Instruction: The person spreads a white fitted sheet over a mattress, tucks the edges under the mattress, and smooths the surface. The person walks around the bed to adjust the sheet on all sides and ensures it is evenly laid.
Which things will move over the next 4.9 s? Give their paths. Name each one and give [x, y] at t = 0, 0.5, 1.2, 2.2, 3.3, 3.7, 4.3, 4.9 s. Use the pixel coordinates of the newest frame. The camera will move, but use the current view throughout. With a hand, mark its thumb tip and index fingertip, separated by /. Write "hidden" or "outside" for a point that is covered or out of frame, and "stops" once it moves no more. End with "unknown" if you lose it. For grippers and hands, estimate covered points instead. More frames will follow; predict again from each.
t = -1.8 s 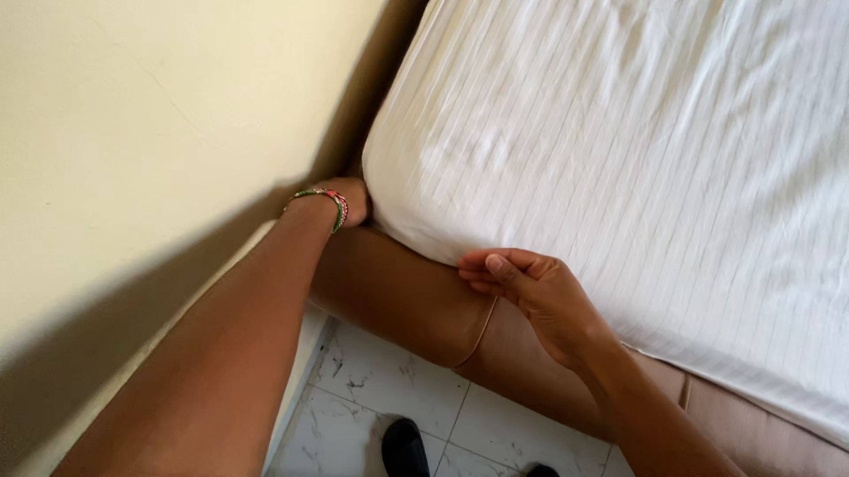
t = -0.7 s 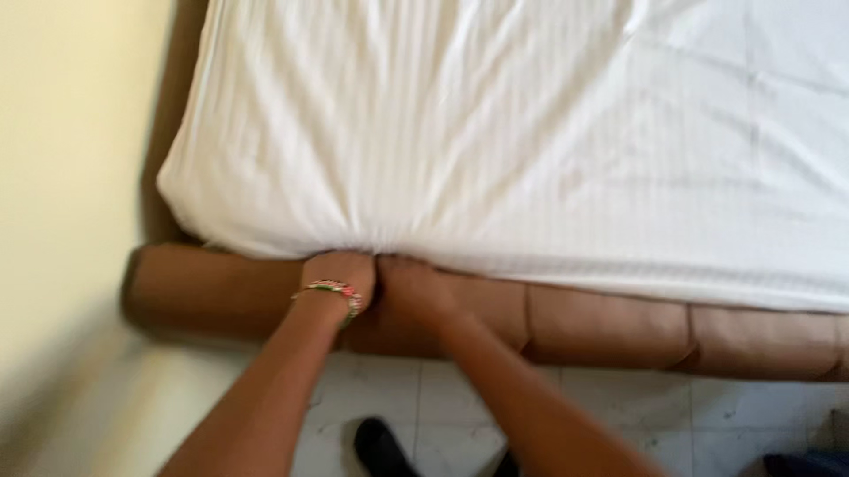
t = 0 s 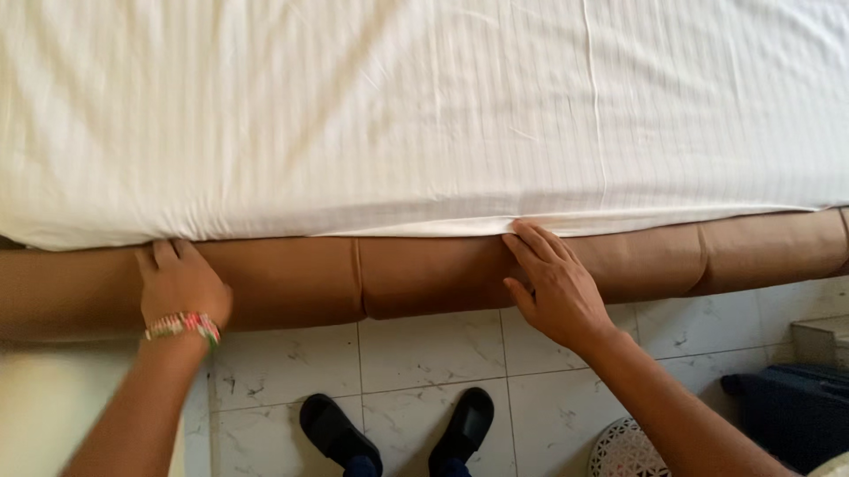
white striped bed sheet: [424, 113] [444, 113] [454, 112] [505, 128] [540, 159] [511, 151] [519, 175] [615, 198]
left hand: [210, 265]/[188, 249] [430, 269]/[452, 236] [442, 237]/[455, 231] [381, 275]/[381, 280] [533, 340]/[529, 335] [458, 332]/[457, 316] [649, 326]/[676, 274] [581, 329]/[620, 307]
right hand: [510, 282]/[512, 235] [511, 269]/[502, 230] [499, 268]/[496, 236] [579, 300]/[579, 279] [543, 319]/[545, 302] [688, 344]/[696, 308] [664, 379]/[670, 356] [547, 431]/[579, 391]

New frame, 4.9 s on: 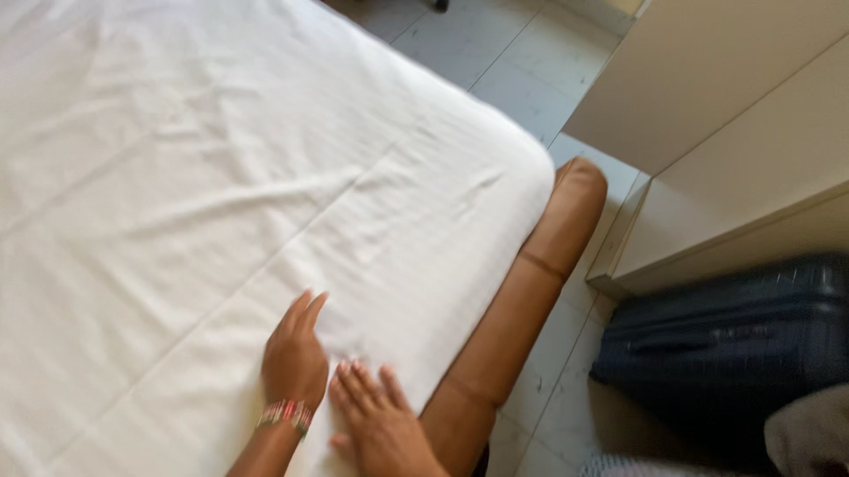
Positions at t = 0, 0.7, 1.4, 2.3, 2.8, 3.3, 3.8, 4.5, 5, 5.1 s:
white striped bed sheet: [225, 232] [186, 219] [148, 145] [184, 217] [148, 138] [41, 87] [14, 77] outside outside outside
left hand: [306, 337]/[322, 294] [357, 248]/[331, 197] [351, 153]/[345, 141] [296, 171]/[292, 165] [292, 160]/[283, 159] [356, 207]/[330, 149] [305, 155]/[264, 112] [295, 143]/[289, 143] [294, 114]/[294, 121] [226, 37]/[236, 38]
right hand: [333, 438]/[332, 385] [421, 257]/[449, 225] [416, 231]/[421, 242] [396, 226]/[396, 247] [382, 284]/[404, 307] [406, 275]/[412, 278] [423, 170]/[421, 175] [233, 57]/[244, 85] [245, 43]/[249, 67] [258, 62]/[260, 80]

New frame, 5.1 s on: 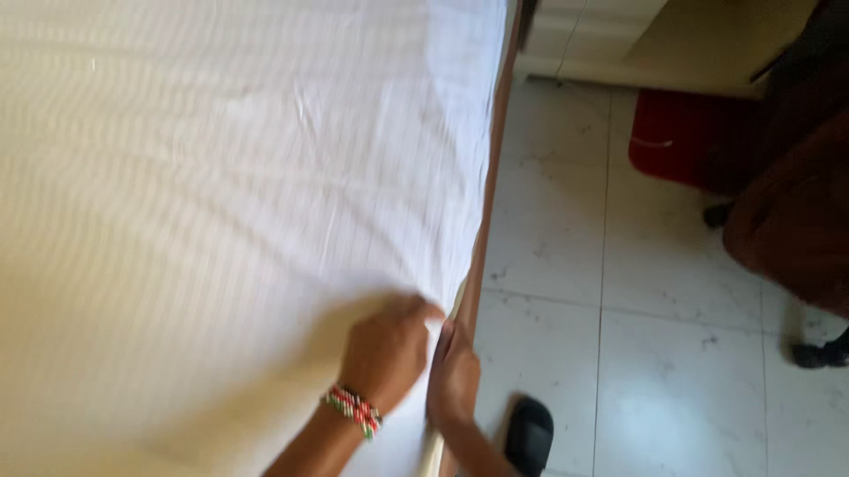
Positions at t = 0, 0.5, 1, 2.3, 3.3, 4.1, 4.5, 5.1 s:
white striped bed sheet: [232, 219] [274, 116] [293, 117] [290, 108] [276, 72] [227, 44] [225, 33] outside
left hand: [418, 332]/[433, 321] [441, 239]/[452, 204] [444, 232]/[447, 201] [480, 214]/[471, 226] [461, 200]/[452, 177] [428, 86]/[418, 80] [420, 96]/[414, 94] outside
right hand: [449, 328]/[443, 331] [481, 219]/[468, 229] [488, 129]/[458, 164] [473, 168]/[467, 178] [453, 121]/[446, 130] [417, 29]/[427, 49] outside/[405, 1] outside

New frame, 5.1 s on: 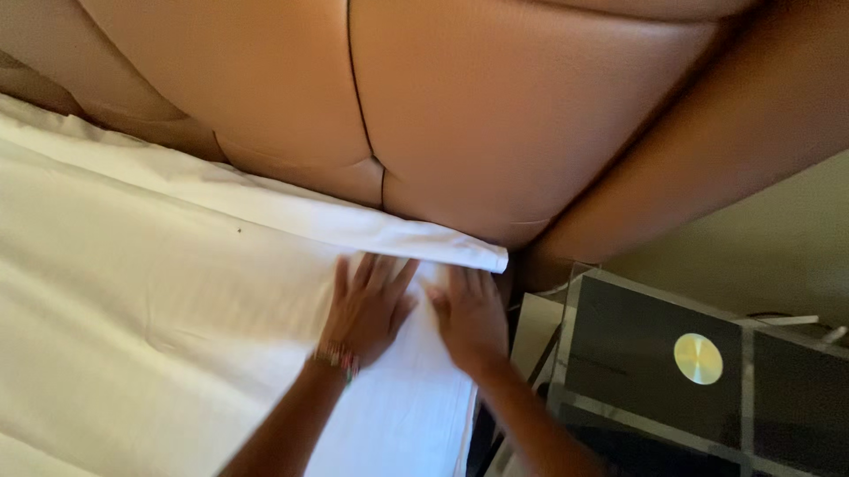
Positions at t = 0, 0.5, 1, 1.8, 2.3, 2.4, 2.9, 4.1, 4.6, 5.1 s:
white striped bed sheet: [219, 318] [233, 294] [238, 303] [239, 296] [296, 274] [299, 274] [275, 302] [262, 328] [236, 435] [269, 418]
left hand: [411, 296]/[410, 254] [433, 260]/[437, 246] [450, 256]/[449, 250] [432, 238]/[430, 223] [454, 205]/[427, 185] [458, 227]/[436, 189] [486, 387]/[468, 350] [392, 421]/[391, 406] [429, 420]/[426, 415] [478, 434]/[457, 394]
right hand: [431, 286]/[449, 249] [472, 264]/[465, 265] [483, 248]/[482, 246] [497, 266]/[479, 270] [509, 285]/[504, 289] [502, 304]/[495, 308] [504, 283]/[496, 292] [508, 288]/[501, 299] [473, 348]/[477, 354] [492, 322]/[493, 314]

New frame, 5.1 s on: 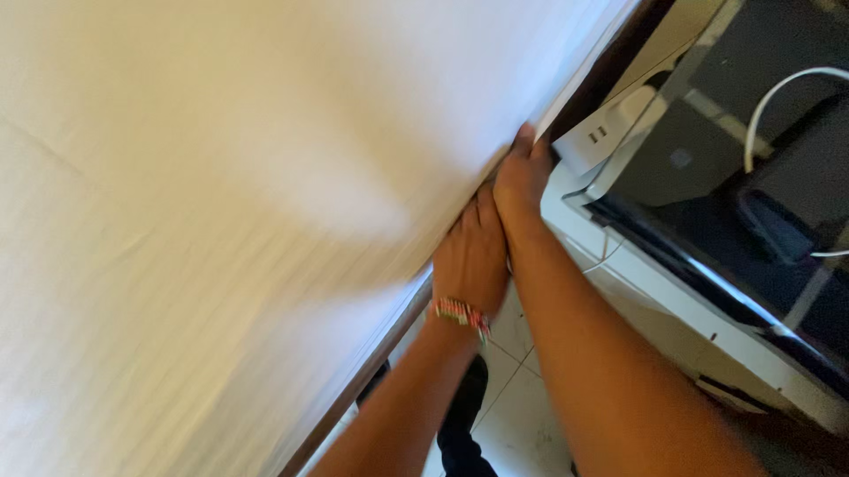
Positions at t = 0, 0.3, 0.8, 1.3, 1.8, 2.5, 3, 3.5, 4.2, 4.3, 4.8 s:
white striped bed sheet: [239, 192] [259, 179] [254, 186] [237, 199] [113, 176] outside outside outside outside outside outside
left hand: [497, 234]/[482, 185] [504, 238]/[480, 186] [507, 240]/[491, 195] [453, 311]/[437, 305] [85, 281]/[48, 238] outside outside outside outside outside outside
right hand: [526, 122]/[523, 120] [542, 96]/[538, 81] [488, 102]/[496, 113] [522, 76]/[500, 86] [126, 328]/[92, 239] outside outside outside outside outside outside

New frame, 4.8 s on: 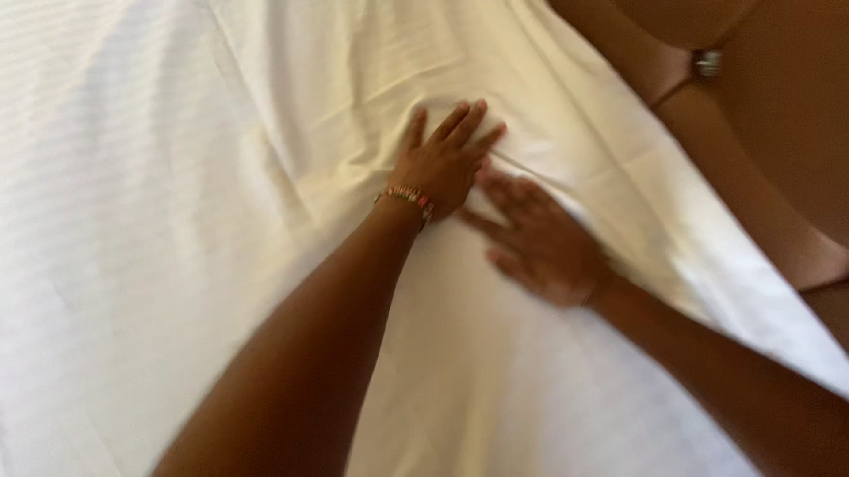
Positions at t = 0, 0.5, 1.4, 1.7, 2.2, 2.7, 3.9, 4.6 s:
white striped bed sheet: [345, 238] [366, 244] [379, 161] [372, 116] [364, 73] [351, 53] [358, 82] [366, 115]
left hand: [485, 163]/[502, 119] [368, 436]/[419, 376] [385, 116]/[392, 64] [386, 94]/[408, 44] [362, 63]/[382, 21] [380, 40]/outside [388, 23]/outside [348, 41]/[346, 31]
right hand: [484, 243]/[463, 190] [554, 178]/[545, 127] [453, 222]/[423, 175] [461, 110]/[441, 60] [477, 41]/outside outside [410, 54]/[407, 4] [381, 10]/[399, 34]

